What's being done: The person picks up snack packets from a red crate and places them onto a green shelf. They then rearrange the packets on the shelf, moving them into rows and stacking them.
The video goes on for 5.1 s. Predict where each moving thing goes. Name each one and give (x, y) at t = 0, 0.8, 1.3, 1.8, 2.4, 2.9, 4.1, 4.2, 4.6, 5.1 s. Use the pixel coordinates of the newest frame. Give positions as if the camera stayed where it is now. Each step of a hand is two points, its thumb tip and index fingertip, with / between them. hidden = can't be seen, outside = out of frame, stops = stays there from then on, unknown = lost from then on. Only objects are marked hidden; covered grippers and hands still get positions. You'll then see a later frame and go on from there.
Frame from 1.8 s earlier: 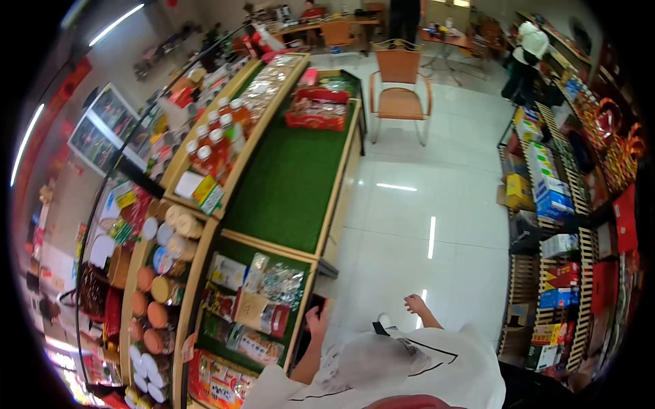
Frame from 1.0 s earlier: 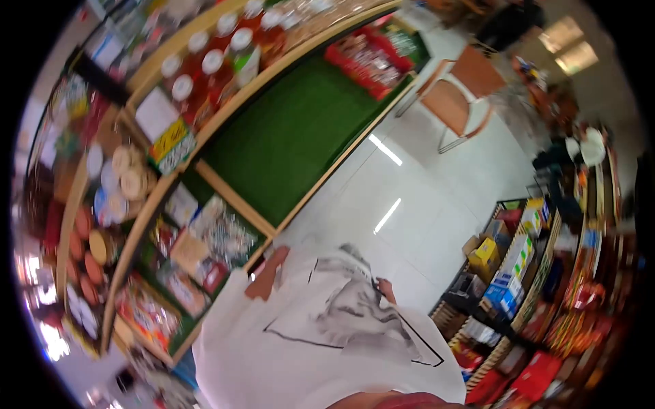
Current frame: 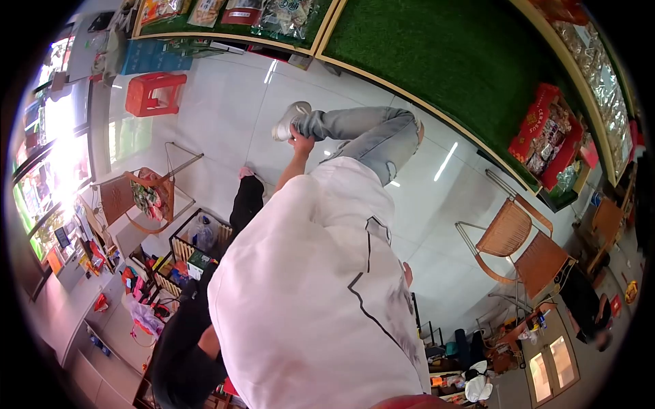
left hand: (312, 135)/(291, 124) (331, 143)/(312, 129) (328, 146)/(310, 135) (330, 146)/(313, 137) (328, 143)/(321, 136) (315, 139)/(312, 140) (454, 112)/(452, 110) (477, 123)/(475, 121) (551, 160)/(553, 158) (545, 148)/(548, 139)

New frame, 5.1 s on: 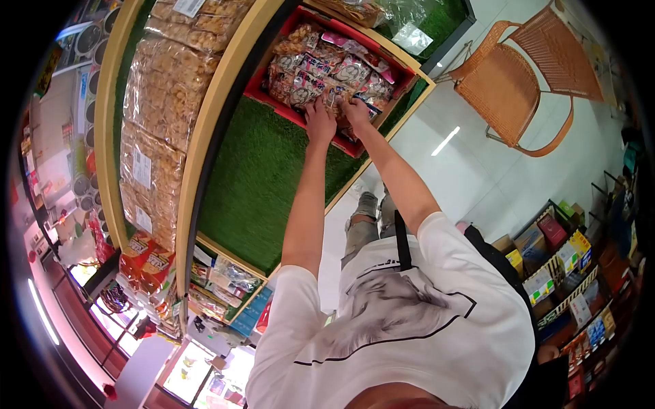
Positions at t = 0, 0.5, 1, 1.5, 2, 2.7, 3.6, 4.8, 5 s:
orange snack packet: (337, 106) (346, 139) (300, 242) (286, 299) (266, 280) (254, 263) (260, 263) stops
left hand: (330, 111)/(318, 99) (336, 146)/(324, 139) (295, 256)/(292, 247) (280, 314)/(277, 303) (265, 290)/(257, 288) (259, 275)/(251, 275) (301, 306)/(302, 307) (310, 238)/(313, 236) (315, 239)/(316, 236)
right hand: (339, 98)/(344, 105) (350, 139)/(359, 130) (306, 251)/(308, 237) (288, 303)/(286, 293) (265, 282)/(269, 278) (259, 270)/(259, 260) (350, 258)/(353, 249) (430, 213)/(430, 209) (417, 185)/(417, 181)

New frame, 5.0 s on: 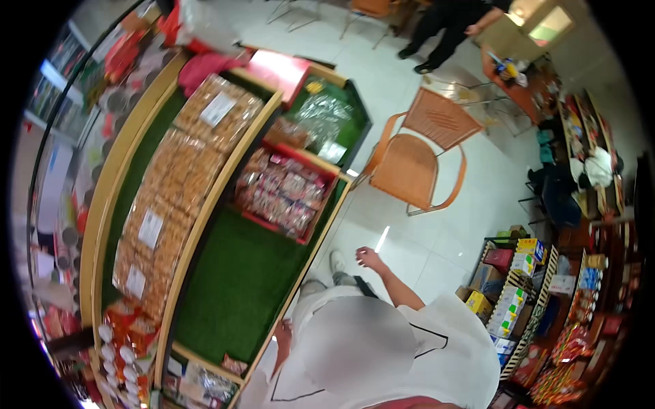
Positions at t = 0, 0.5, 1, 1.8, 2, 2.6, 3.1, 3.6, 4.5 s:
left hand: (285, 321)/(286, 319) (294, 319)/(296, 315) (304, 287)/(303, 281) (324, 283)/(322, 278) (321, 287)/(319, 282) (314, 284)/(311, 278) (323, 272)/(324, 266) (309, 285)/(310, 277) (292, 273)/(292, 267)
right hand: (357, 254)/(357, 252) (379, 249)/(378, 250) (394, 270)/(392, 271) (383, 248)/(383, 247) (383, 249)/(382, 249) (379, 251)/(377, 251) (385, 257)/(384, 257) (365, 263)/(365, 261) (339, 250)/(339, 249)

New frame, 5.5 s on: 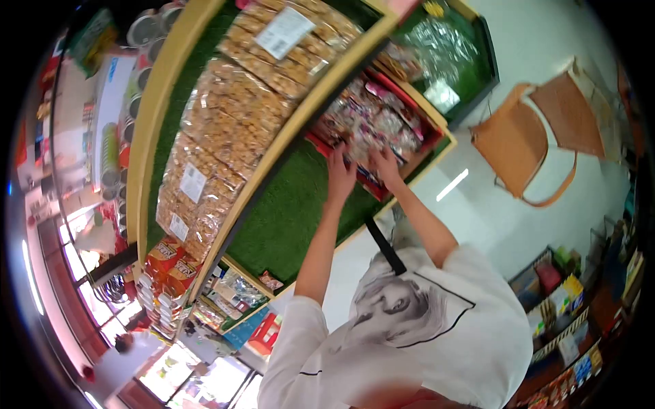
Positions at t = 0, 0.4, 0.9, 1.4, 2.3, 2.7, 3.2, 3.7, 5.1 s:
pink and blue snack packet: (362, 153) (354, 198) (318, 251) (309, 298) (275, 286) (267, 281) (265, 284) (266, 285) (272, 269)
left hand: (354, 160)/(344, 144) (355, 216)/(348, 213) (321, 270)/(320, 267) (313, 310)/(309, 306) (273, 302)/(267, 299) (264, 293)/(259, 289) (265, 296)/(258, 293) (278, 308)/(273, 304) (278, 285)/(267, 277)
right hand: (372, 148)/(373, 149) (358, 201)/(356, 200) (317, 266)/(318, 260) (309, 316)/(310, 310) (275, 292)/(277, 287) (265, 287)/(266, 281) (264, 296)/(270, 283) (305, 299)/(310, 292) (271, 285)/(277, 275)

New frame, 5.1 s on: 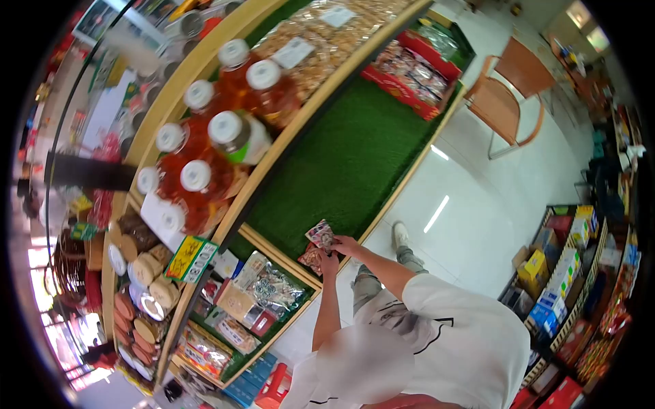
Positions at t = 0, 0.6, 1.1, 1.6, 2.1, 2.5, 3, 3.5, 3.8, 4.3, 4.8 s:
pink and blue snack packet: hidden hidden hidden hidden hidden hidden (426, 91) (441, 82) (440, 118) (407, 191) (362, 198)
left hand: (337, 250)/(316, 246) (365, 238)/(352, 233) (465, 159)/(463, 151) (446, 94)/(440, 89) (438, 89)/(428, 87) (436, 86)/(423, 82) (436, 90)/(429, 86) (446, 74)/(440, 85) (447, 115)/(439, 124) (412, 199)/(401, 204) (363, 203)/(355, 206)
right hand: (329, 247)/(333, 237) (457, 222)/(456, 218) (488, 188)/(482, 188) (469, 97)/(464, 99) (450, 78)/(444, 75) (438, 82)/(433, 81) (442, 90)/(437, 84) (450, 72)/(446, 74) (452, 112)/(450, 114) (412, 186)/(413, 186) (364, 195)/(368, 197)

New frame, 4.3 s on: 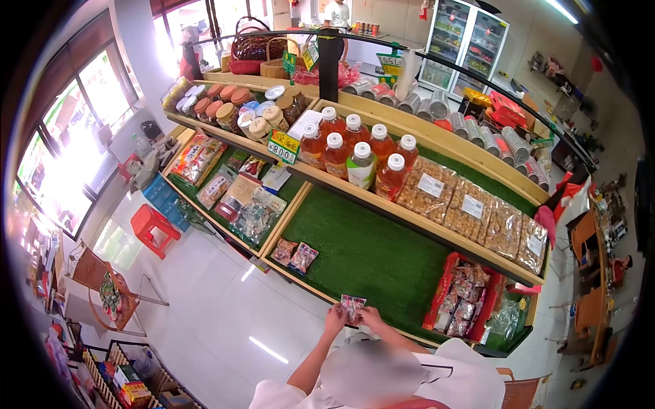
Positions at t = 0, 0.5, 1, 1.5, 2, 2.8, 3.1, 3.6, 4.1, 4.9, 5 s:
pink and blue snack packet: (352, 310) (340, 280) (328, 266) (316, 265) stops
pink and blue snack packet: hidden hidden hidden hidden hidden (460, 317) (457, 304) (460, 303) (470, 311) (378, 321) (363, 323)
left hand: (346, 312)/(340, 304) (336, 277)/(333, 274) (324, 268)/(321, 261) (305, 266)/(301, 259) (340, 296)/(336, 283) (457, 327)/(460, 318) (458, 307)/(455, 299) (464, 310)/(464, 301) (469, 315)/(467, 305) (370, 320)/(367, 320) (356, 324)/(352, 323)
right hand: (356, 310)/(357, 312) (344, 281)/(343, 285) (326, 265)/(332, 268) (313, 266)/(322, 267) (341, 309)/(342, 305) (464, 329)/(461, 326) (460, 308)/(456, 308) (463, 310)/(457, 304) (477, 314)/(475, 314) (381, 321)/(379, 320) (366, 322)/(367, 322)

